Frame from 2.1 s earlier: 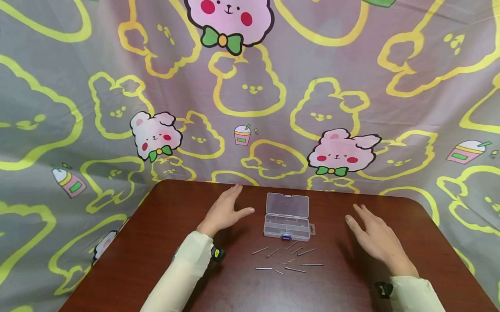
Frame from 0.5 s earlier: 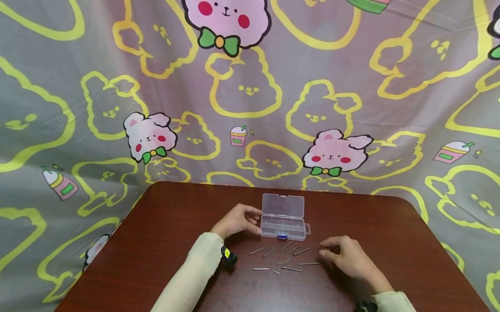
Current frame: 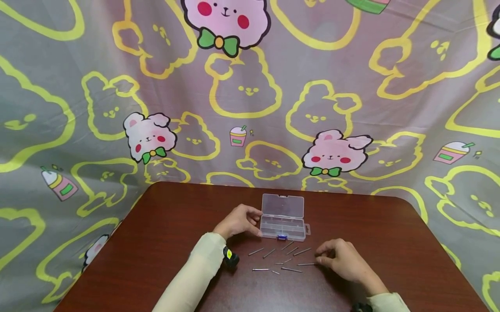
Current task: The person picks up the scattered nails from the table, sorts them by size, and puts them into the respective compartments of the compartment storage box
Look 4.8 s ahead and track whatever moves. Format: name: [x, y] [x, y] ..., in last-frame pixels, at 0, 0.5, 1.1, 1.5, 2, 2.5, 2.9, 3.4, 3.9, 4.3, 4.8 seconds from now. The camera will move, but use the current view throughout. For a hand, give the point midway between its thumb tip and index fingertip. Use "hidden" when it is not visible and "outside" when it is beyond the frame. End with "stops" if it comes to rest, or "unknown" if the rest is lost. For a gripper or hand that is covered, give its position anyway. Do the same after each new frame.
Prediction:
long silver nail: [307, 264] [307, 264] [307, 264] [307, 264] [307, 264] [306, 257] [304, 250] [301, 238] [298, 227] [293, 221] [290, 219]
right hand: [316, 260] [315, 265] [316, 267] [317, 267] [319, 268] [316, 261] [316, 252] [311, 239] [306, 233] [302, 225] [299, 221]

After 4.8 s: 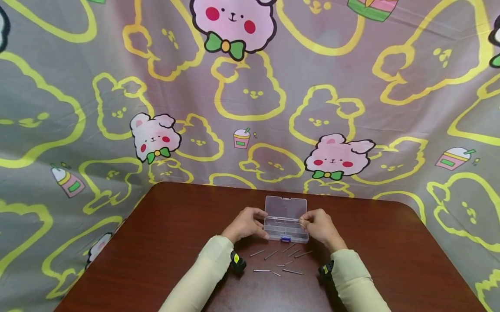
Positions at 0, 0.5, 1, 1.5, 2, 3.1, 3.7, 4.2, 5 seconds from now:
long silver nail: [303, 254] [303, 254] [303, 254] [303, 254] [303, 254] [301, 254] [301, 254] [305, 245] [300, 231]
right hand: [300, 224] [296, 223] [302, 223] [305, 230] [309, 241] [311, 256] [312, 258] [314, 247] [307, 233]

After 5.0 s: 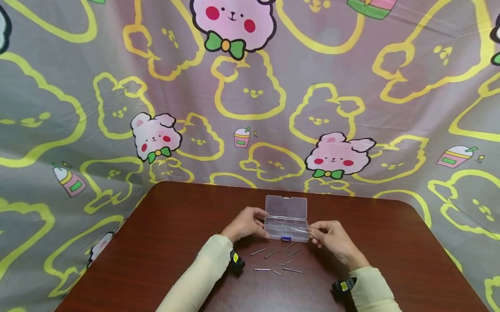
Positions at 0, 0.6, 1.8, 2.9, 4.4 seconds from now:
long silver nail: [301, 230] [297, 225] [288, 222] stops
right hand: [308, 232] [304, 226] [295, 221] [303, 243] [299, 277]

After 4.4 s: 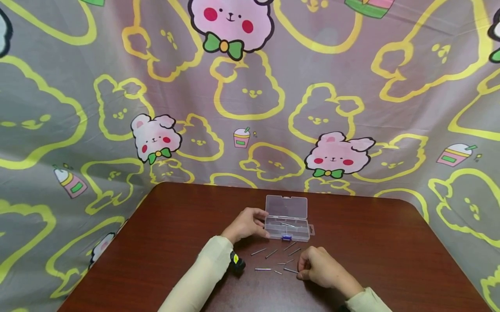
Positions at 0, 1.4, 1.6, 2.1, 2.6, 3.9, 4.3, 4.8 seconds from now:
long silver nail: [291, 270] [292, 234] [290, 228] [289, 220] [286, 219] hidden hidden hidden
right hand: [299, 277] [301, 235] [300, 233] [300, 223] [297, 220] [298, 226] [299, 233] [298, 245]

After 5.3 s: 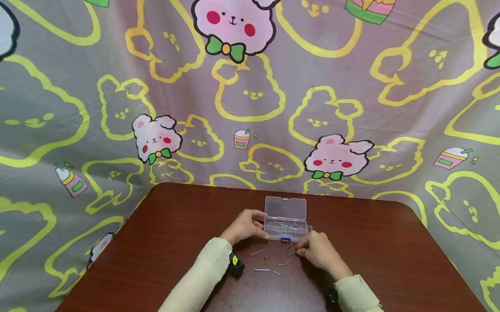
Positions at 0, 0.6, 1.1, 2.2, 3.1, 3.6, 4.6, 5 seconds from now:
medium silver nail: [292, 254] [292, 254] [294, 243] [294, 228] hidden hidden hidden hidden
right hand: [297, 253] [302, 255] [302, 245] [302, 232] [294, 246] [292, 252] [303, 253] [306, 244]

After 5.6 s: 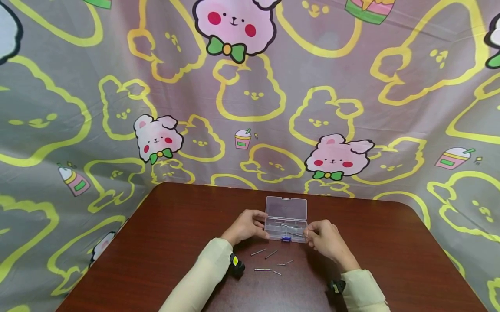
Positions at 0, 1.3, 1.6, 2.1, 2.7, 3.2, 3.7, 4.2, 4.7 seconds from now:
right hand: [306, 235] [301, 228] [301, 229] [297, 238] [294, 248] [292, 258] [291, 263] stops

